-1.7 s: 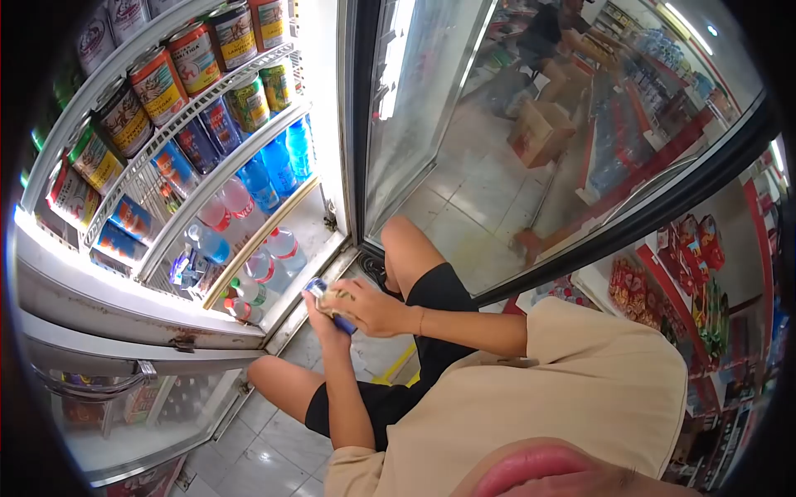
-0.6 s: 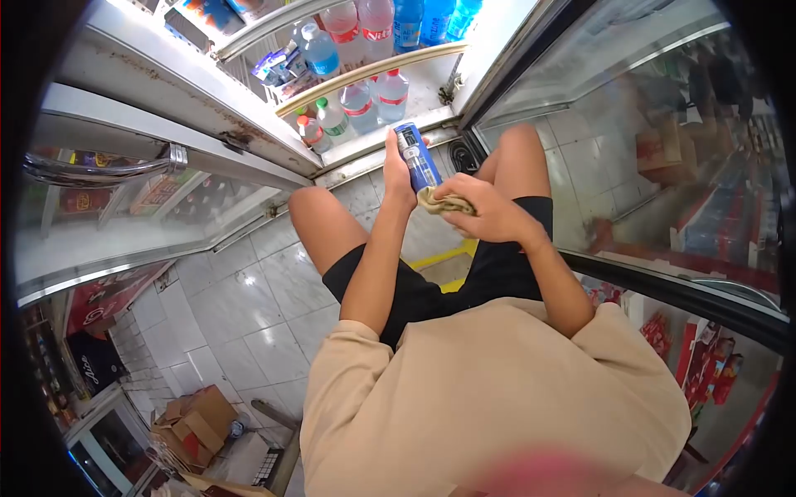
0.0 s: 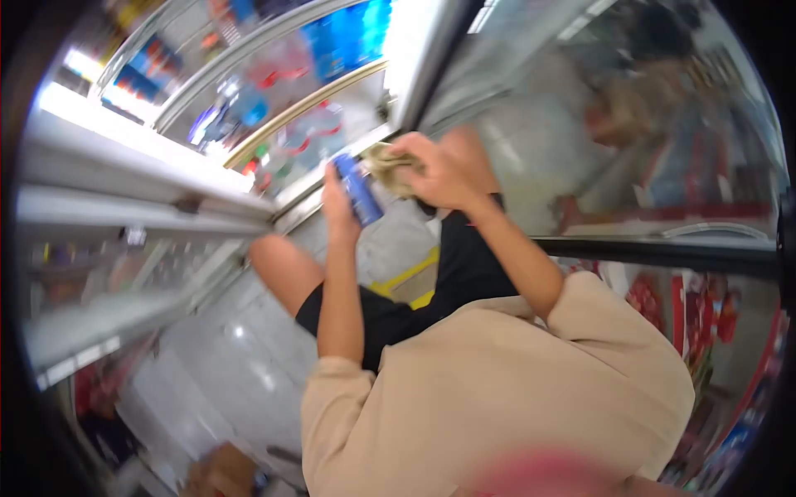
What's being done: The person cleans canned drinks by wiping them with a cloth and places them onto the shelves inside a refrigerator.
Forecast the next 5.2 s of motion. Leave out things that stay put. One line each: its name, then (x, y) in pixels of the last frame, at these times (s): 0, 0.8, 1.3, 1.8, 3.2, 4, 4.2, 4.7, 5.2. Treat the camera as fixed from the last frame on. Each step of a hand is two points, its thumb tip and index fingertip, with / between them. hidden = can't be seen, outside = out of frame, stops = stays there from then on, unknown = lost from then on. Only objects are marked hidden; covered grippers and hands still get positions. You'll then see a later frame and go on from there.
dark blue drink can: (357, 189) (362, 197) (368, 193) (378, 206) (348, 192) (361, 195) (377, 205) (381, 199) (375, 189)
beige wiping cloth: (391, 169) (381, 195) (374, 190) (378, 173) (382, 223) (417, 161) (387, 188) (404, 168) (415, 191)
left hand: (324, 164)/(351, 163) (331, 173)/(356, 169) (344, 176)/(370, 174) (349, 176)/(375, 166) (320, 178)/(345, 165) (330, 170)/(357, 165) (350, 168)/(377, 169) (360, 171)/(377, 166) (349, 161)/(377, 169)
right hand: (401, 172)/(392, 157) (385, 213)/(382, 200) (386, 211)/(376, 193) (383, 194)/(381, 178) (397, 235)/(389, 228) (415, 189)/(415, 171) (385, 214)/(381, 199) (406, 191)/(404, 174) (411, 199)/(408, 185)

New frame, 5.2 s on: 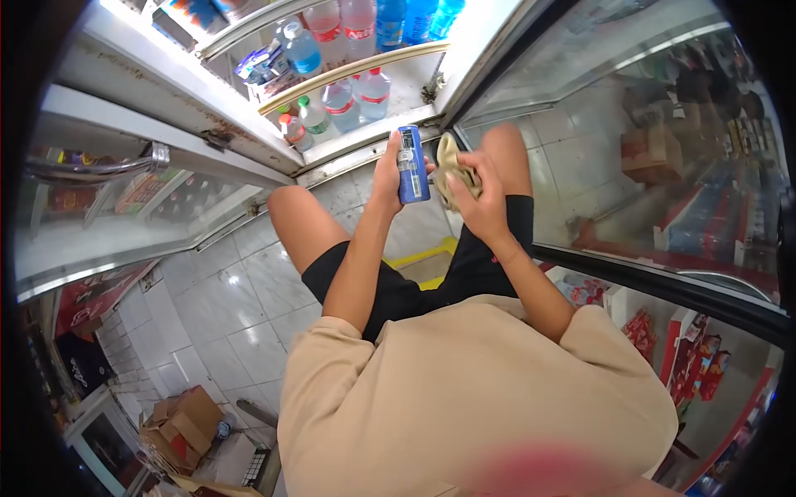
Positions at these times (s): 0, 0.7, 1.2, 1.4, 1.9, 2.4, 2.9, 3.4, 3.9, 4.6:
dark blue drink can: (412, 164) (423, 175) (401, 167) (407, 175) (430, 179) (416, 170) (413, 178) (406, 164) (411, 165) (415, 177)
beige wiping cloth: (454, 174) (455, 149) (455, 145) (429, 158) (455, 133) (460, 151) (448, 149) (436, 189) (437, 209) (428, 152)
left hand: (392, 131)/(418, 145) (420, 134)/(434, 145) (376, 138)/(396, 140) (387, 143)/(410, 144) (418, 145)/(437, 152) (403, 137)/(422, 145) (399, 140)/(421, 147) (390, 141)/(411, 145) (397, 133)/(415, 146) (396, 134)/(422, 140)
right hand: (448, 180)/(448, 167) (453, 167)/(455, 146) (452, 155)/(454, 133) (427, 177)/(423, 160) (451, 151)/(449, 130) (452, 170)/(450, 155) (449, 174)/(441, 166) (429, 207)/(426, 197) (437, 227)/(435, 214) (428, 174)/(427, 159)

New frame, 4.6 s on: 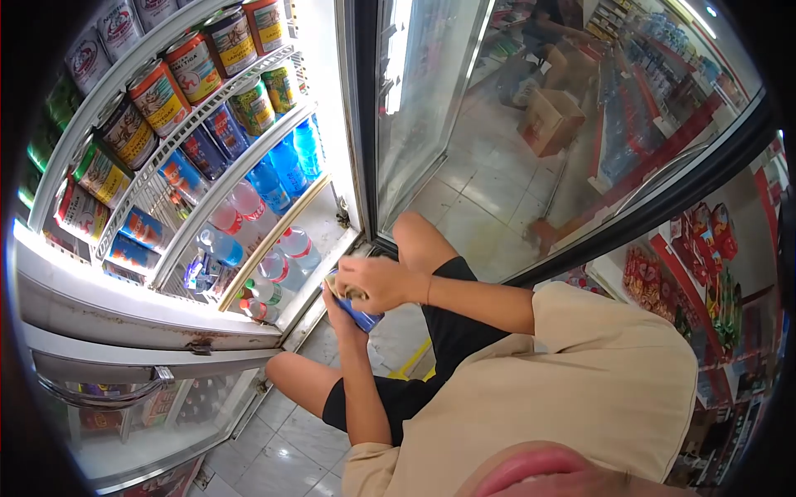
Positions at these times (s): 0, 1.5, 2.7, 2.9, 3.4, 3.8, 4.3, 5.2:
dark blue drink can: (356, 306) (354, 315) (357, 310) (333, 315) (333, 313) (328, 312) (332, 312) (337, 306)
beige wiping cloth: (346, 287) (339, 290) (357, 292) (382, 329) (356, 321) (348, 317) (353, 319) (367, 270)
left hand: (322, 283)/(343, 275) (322, 294)/(340, 283) (326, 292)/(342, 281) (302, 303)/(325, 297) (308, 305)/(323, 301) (304, 306)/(321, 299) (309, 303)/(325, 298) (315, 290)/(323, 291)
right hand: (356, 303)/(348, 292) (350, 297)/(334, 286) (375, 307)/(355, 299) (390, 333)/(374, 325) (364, 332)/(352, 324) (359, 327)/(340, 315) (357, 325)/(350, 312) (369, 271)/(364, 258)

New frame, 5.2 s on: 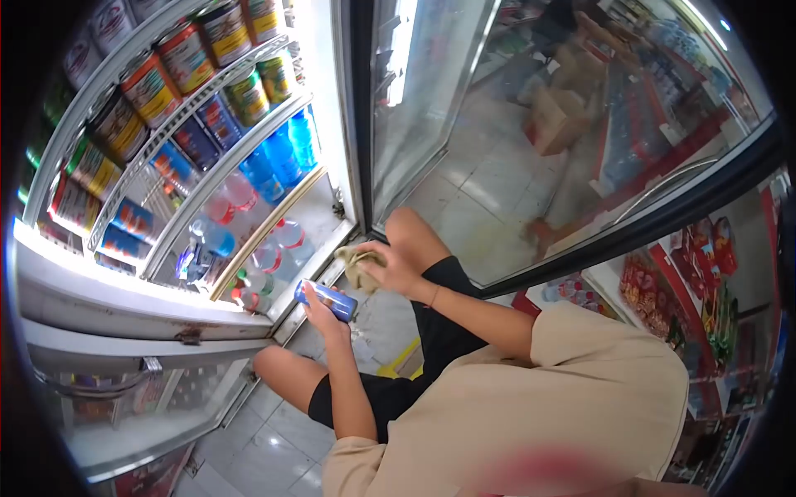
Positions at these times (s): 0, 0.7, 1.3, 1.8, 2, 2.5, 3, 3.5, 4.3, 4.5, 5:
dark blue drink can: (327, 301) (355, 305) (344, 299) (331, 302) (349, 305) (326, 303) (318, 304) (305, 308) (303, 301) (259, 300) (165, 232)
beige wiping cloth: (358, 266) (341, 289) (346, 282) (362, 294) (341, 286) (354, 267) (344, 307) (359, 316) (324, 297) (315, 310) (206, 238)
left hand: (305, 284)/(314, 285) (319, 282)/(335, 272) (312, 281)/(330, 273) (296, 290)/(314, 283) (318, 281)/(336, 273) (295, 287)/(313, 280) (285, 299)/(304, 289) (274, 295)/(296, 291) (295, 286)/(292, 281) (261, 284)/(242, 276) (186, 228)/(151, 215)
right hand: (360, 266)/(355, 253) (347, 287)/(335, 271) (358, 292)/(342, 276) (369, 313)/(354, 299) (346, 305)/(333, 290) (358, 293)/(344, 251) (352, 312)/(334, 300) (364, 313)/(345, 302) (344, 307)/(310, 281) (324, 311)/(298, 294) (201, 254)/(185, 207)

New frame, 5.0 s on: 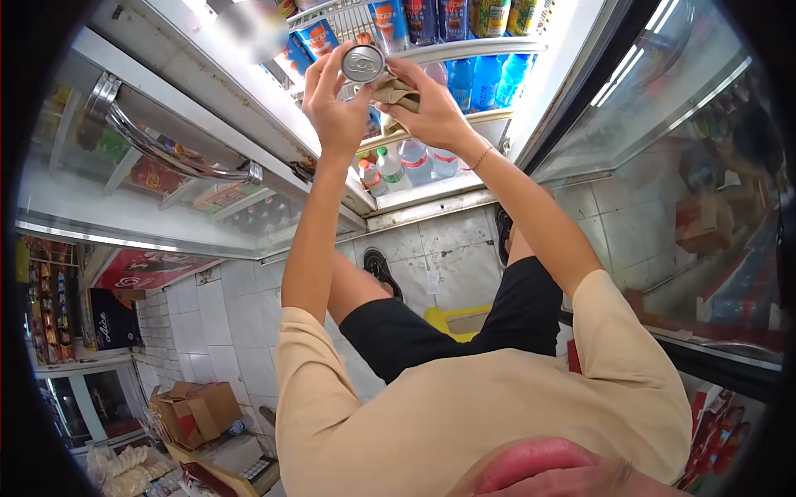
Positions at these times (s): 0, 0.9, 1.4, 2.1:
dark blue drink can: (363, 66) (358, 23) (358, 30) (358, 30)
beige wiping cloth: (396, 97) (380, 62) (363, 68) (339, 96)
left hand: (382, 77)/(356, 44) (371, 24)/(341, 18) (331, 37)/(312, 30) (329, 48)/(298, 32)
right hand: (383, 107)/(391, 60) (370, 71)/(376, 29) (366, 78)/(369, 34) (334, 106)/(341, 55)

